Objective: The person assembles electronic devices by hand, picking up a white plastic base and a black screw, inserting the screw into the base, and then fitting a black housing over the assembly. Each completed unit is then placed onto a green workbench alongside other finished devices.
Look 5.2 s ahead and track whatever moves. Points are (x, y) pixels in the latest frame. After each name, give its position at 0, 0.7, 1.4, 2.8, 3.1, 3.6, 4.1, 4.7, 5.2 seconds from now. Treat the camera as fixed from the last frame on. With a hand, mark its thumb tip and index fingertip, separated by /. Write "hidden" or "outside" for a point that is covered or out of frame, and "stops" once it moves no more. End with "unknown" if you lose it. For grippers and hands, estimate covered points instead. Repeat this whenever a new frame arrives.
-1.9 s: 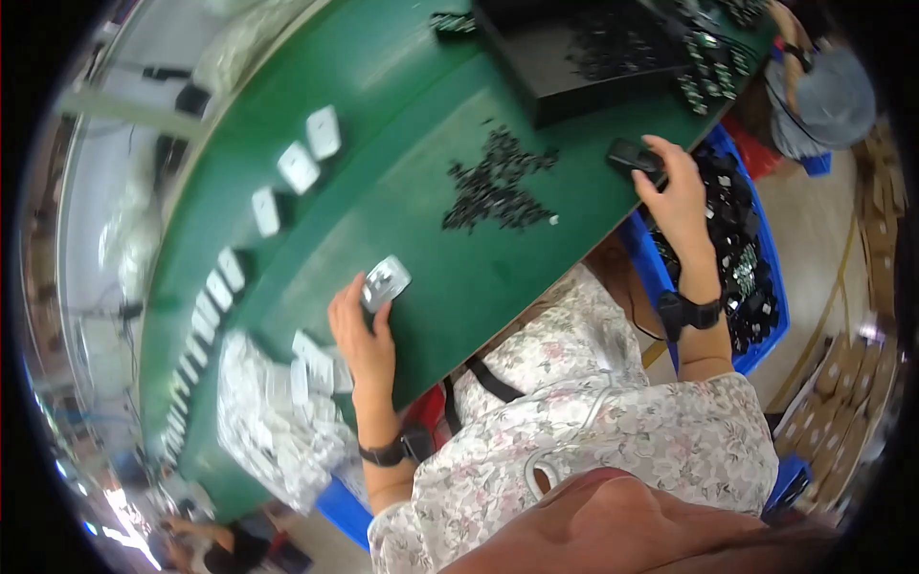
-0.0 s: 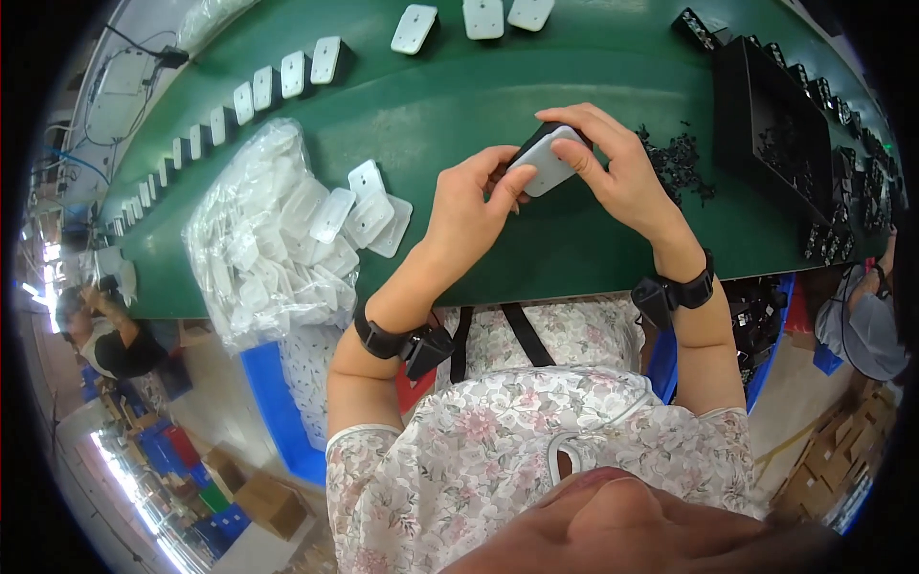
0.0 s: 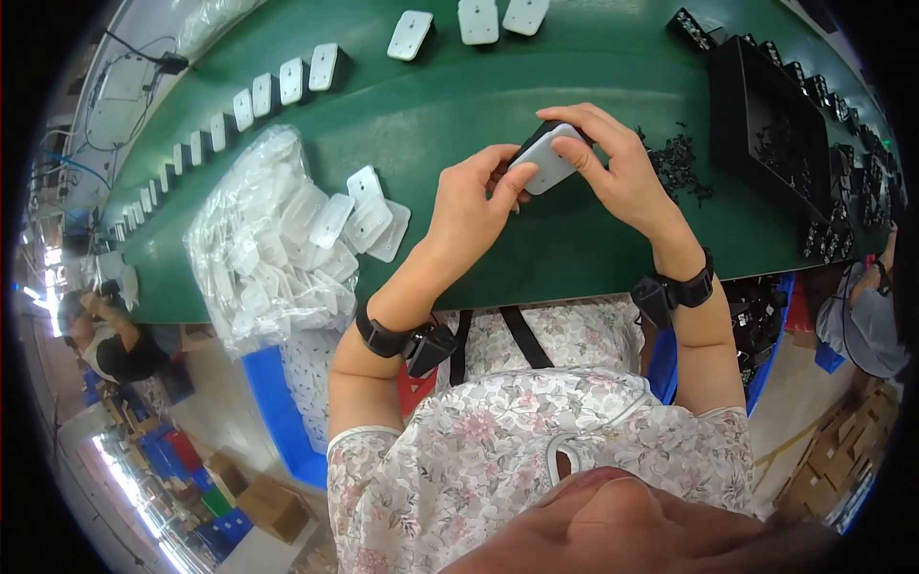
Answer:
white plastic base: (547, 159) (579, 22) (571, 20) stops
black tray of screws: (768, 129) (766, 127) (775, 181) (787, 183) stops
black housing: hidden hidden hidden hidden (751, 319) (722, 211) stops
black housing: hidden hidden hidden hidden hidden (844, 172) (844, 172) (862, 158) (704, 107)
left hand: (532, 163)/(527, 152) (575, 21)/(577, 46) (609, 103)/(600, 78) (550, 177)/(558, 153) (617, 202)/(643, 144) (606, 178)/(624, 140) (603, 163)/(619, 132) (603, 155)/(616, 128) (590, 158)/(602, 127)
right hand: (558, 144)/(547, 109) (763, 183)/(779, 171) (731, 168)/(745, 180) (710, 265)/(726, 263) (734, 306)/(763, 311) (790, 251)/(818, 246) (801, 181)/(808, 146) (854, 164)/(865, 141) (700, 122)/(697, 86)

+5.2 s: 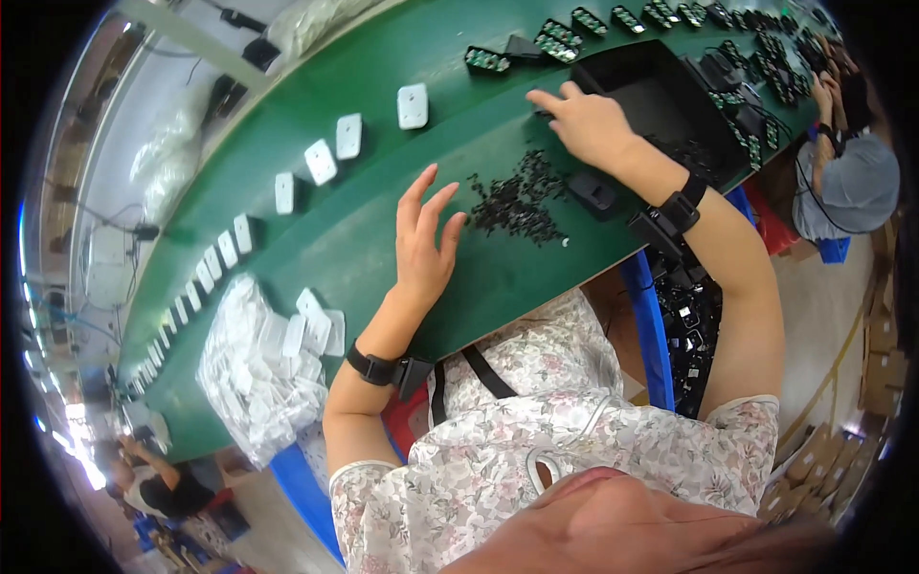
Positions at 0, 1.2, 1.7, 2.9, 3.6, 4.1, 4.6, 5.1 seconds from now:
white plastic base: hidden (305, 340) (328, 263) (295, 230) (295, 228) (293, 240) (309, 244) (301, 265)
black housing: (487, 60) (487, 60) (487, 60) (487, 60) (487, 60) (487, 60) (487, 60) (462, 61)
left hand: (458, 215)/(451, 186) (330, 324)/(308, 296) (397, 247)/(388, 231) (387, 241)/(377, 223) (382, 236)/(383, 234) (384, 238)/(386, 238) (358, 235)/(365, 227) (354, 237)/(340, 221)
right hand: (553, 126)/(533, 97) (515, 190)/(512, 176) (483, 170)/(479, 163) (396, 231)/(398, 225) (399, 230)/(401, 226) (401, 233)/(398, 209) (402, 190)/(405, 161) (441, 61)/(456, 47)

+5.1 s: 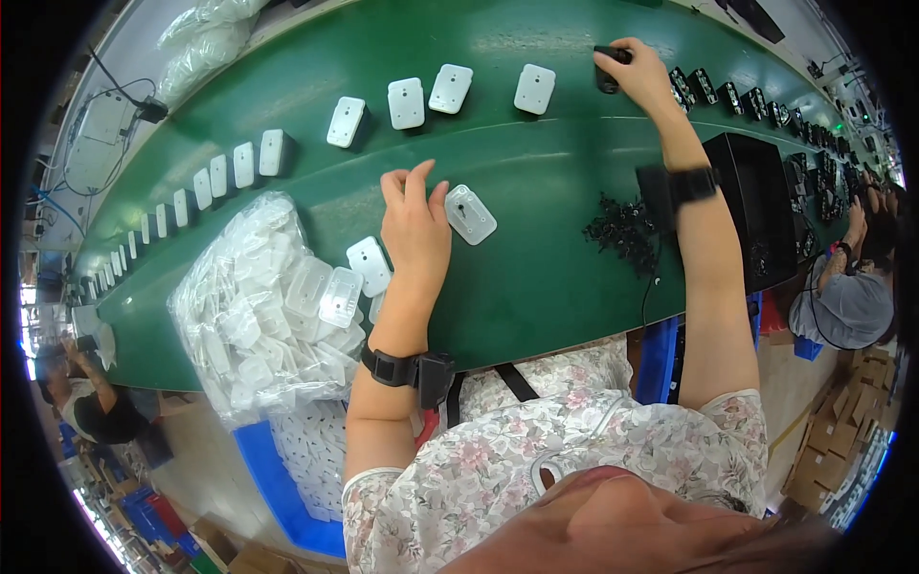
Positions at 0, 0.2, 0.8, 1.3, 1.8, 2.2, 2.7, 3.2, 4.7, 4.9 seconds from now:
white plastic base: (470, 214) (470, 214) (470, 214) (470, 214) (470, 214) (464, 208) (486, 201) hidden (507, 205) (500, 209)
black housing: (610, 67) (537, 160) (509, 219) (505, 215) (539, 252) (534, 232) (530, 157) (501, 198) (487, 180) (482, 183)
small black screw: (462, 207) (462, 207) (462, 207) (462, 207) (462, 207) (480, 197) (500, 187) hidden hidden hidden
left hand: (442, 193)/(434, 170) (508, 210)/(484, 151) (478, 222)/(487, 179) (486, 218)/(487, 172) (494, 215)/(518, 213) (486, 214)/(450, 191) (492, 207)/(477, 164) (453, 228)/(484, 183) (485, 207)/(484, 198) (477, 208)/(474, 202)
right hand: (592, 58)/(603, 50) (557, 113)/(550, 143) (523, 219)/(518, 199) (524, 219)/(517, 202) (578, 278)/(523, 214) (545, 255)/(534, 211) (551, 178)/(540, 141) (523, 202)/(498, 178) (511, 198)/(502, 157) (502, 199)/(493, 158)

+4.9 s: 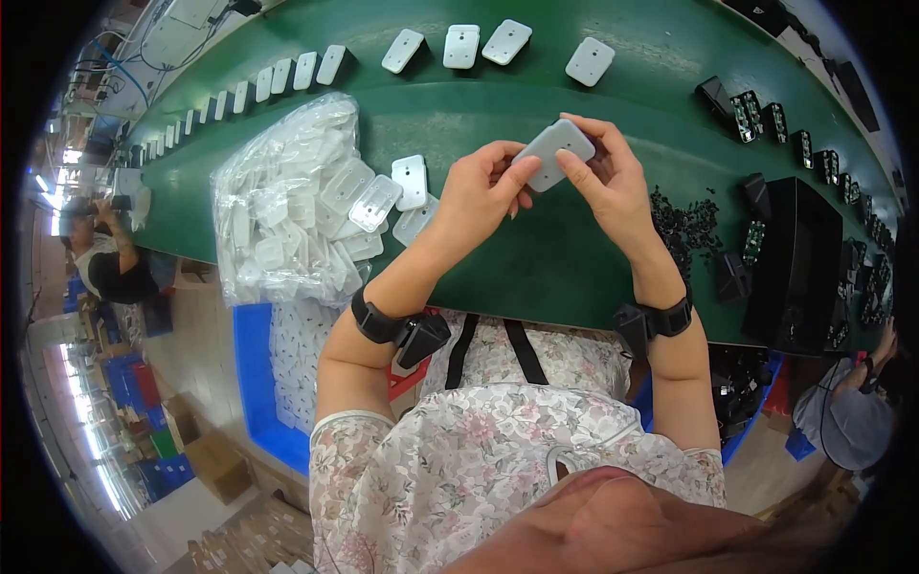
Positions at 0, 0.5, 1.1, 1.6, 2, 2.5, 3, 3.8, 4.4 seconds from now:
white plastic base: (553, 155) (545, 160) (350, 54) stops
white plastic base: (409, 182) (409, 182) (409, 182) (409, 182) (409, 182) (409, 182) (474, 177) (581, 176) (583, 195)
left hand: (534, 159)/(534, 156) (530, 167)/(526, 163) (346, 57)/(351, 67) (355, 64)/(355, 80) (357, 66)/(350, 80) (391, 78)/(351, 73) (431, 163)/(409, 148) (578, 176)/(577, 164) (568, 178)/(574, 171)
right hand: (561, 158)/(564, 118) (557, 159)/(556, 119) (561, 163)/(557, 135) (560, 170)/(550, 158) (563, 168)/(551, 162) (630, 135)/(623, 128) (652, 184)/(666, 183) (598, 160)/(612, 148) (597, 172)/(596, 161)

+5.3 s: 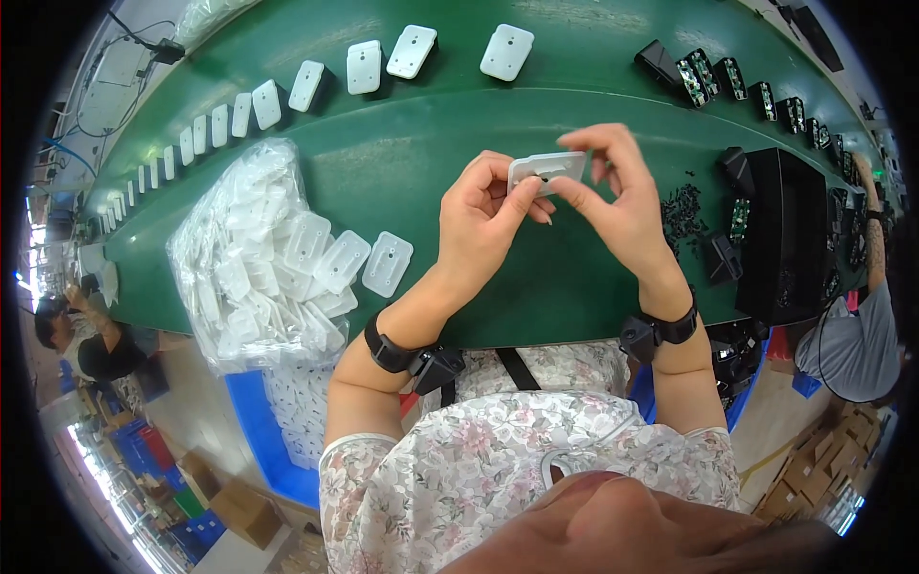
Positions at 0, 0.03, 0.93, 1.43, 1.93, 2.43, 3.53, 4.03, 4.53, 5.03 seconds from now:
white plastic base: (547, 172) (549, 174) (492, 175) (540, 177) (536, 195) hidden (554, 35) (546, 41) stops
white plastic base: (386, 264) (386, 264) (386, 264) (386, 264) (386, 264) (386, 264) (386, 264) (385, 253) (385, 242) (407, 231)
black housing: (658, 63) (658, 63) (645, 56) (617, 113) (536, 173) (531, 179) hidden hidden hidden hidden
small black screw: (544, 179) (546, 180) (488, 167) (540, 172) hidden hidden hidden hidden hidden hidden
left hand: (532, 178)/(532, 175) (533, 179)/(533, 176) (480, 142)/(470, 134) (517, 189)/(534, 154) (483, 188)/(520, 151) (497, 202)/(522, 165) (552, 40)/(547, 57) (547, 87)/(515, 74) (390, 241)/(370, 222) (417, 236)/(402, 213)
right hand: (559, 176)/(574, 149) (556, 180)/(571, 155) (629, 50)/(638, 27) (621, 124)/(627, 92) (557, 183)/(547, 148) (552, 192)/(537, 161) (718, 146)/(717, 133) (653, 183)/(660, 174) (606, 205)/(612, 198) (594, 183)/(588, 176)

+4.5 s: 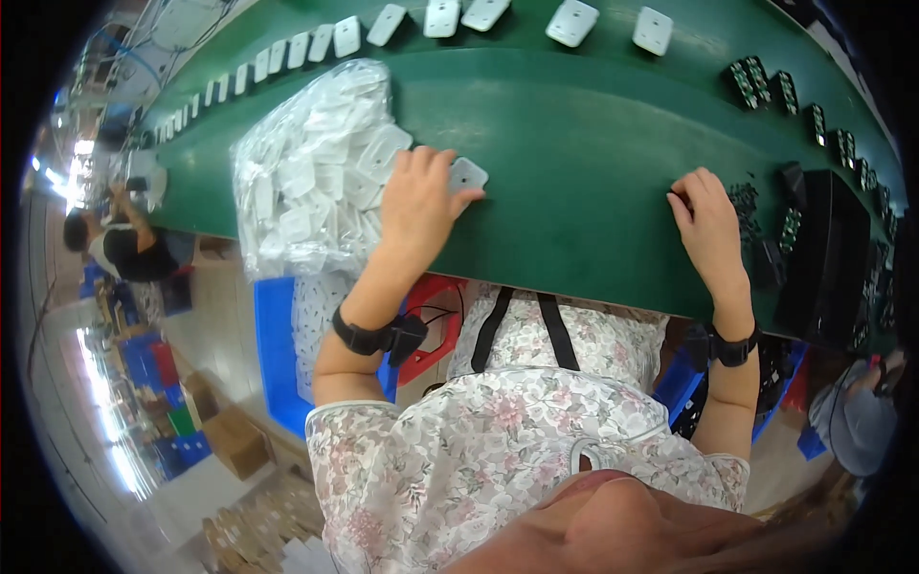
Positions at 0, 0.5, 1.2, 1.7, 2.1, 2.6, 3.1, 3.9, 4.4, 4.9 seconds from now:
white plastic base: (462, 177) (482, 173) (601, 179) (606, 130) (615, 130) (620, 127) (617, 132) (571, 133) (621, 142) hidden
black housing: (741, 85) (741, 85) (741, 85) (741, 85) (741, 85) (741, 85) (741, 85) (738, 69) (700, 124) (616, 146)
small black screw: hidden hidden (618, 146) (614, 134) (607, 139) (609, 145) (610, 147) (559, 128) (615, 144) hidden
left hand: (466, 180)/(450, 157) (492, 183)/(483, 156) (610, 153)/(606, 147) (594, 147)/(594, 118) (598, 147)/(599, 140) (602, 149)/(602, 144) (597, 143)/(595, 145) (553, 104)/(549, 94) (586, 154)/(601, 116) (556, 152)/(602, 128)
right hand: (677, 194)/(684, 188) (672, 166)/(667, 159) (627, 148)/(629, 139) (630, 143)/(636, 137) (625, 147)/(630, 142) (621, 151)/(631, 154) (624, 145)/(642, 131) (709, 73)/(722, 52) (704, 138)/(716, 105) (629, 162)/(624, 129)

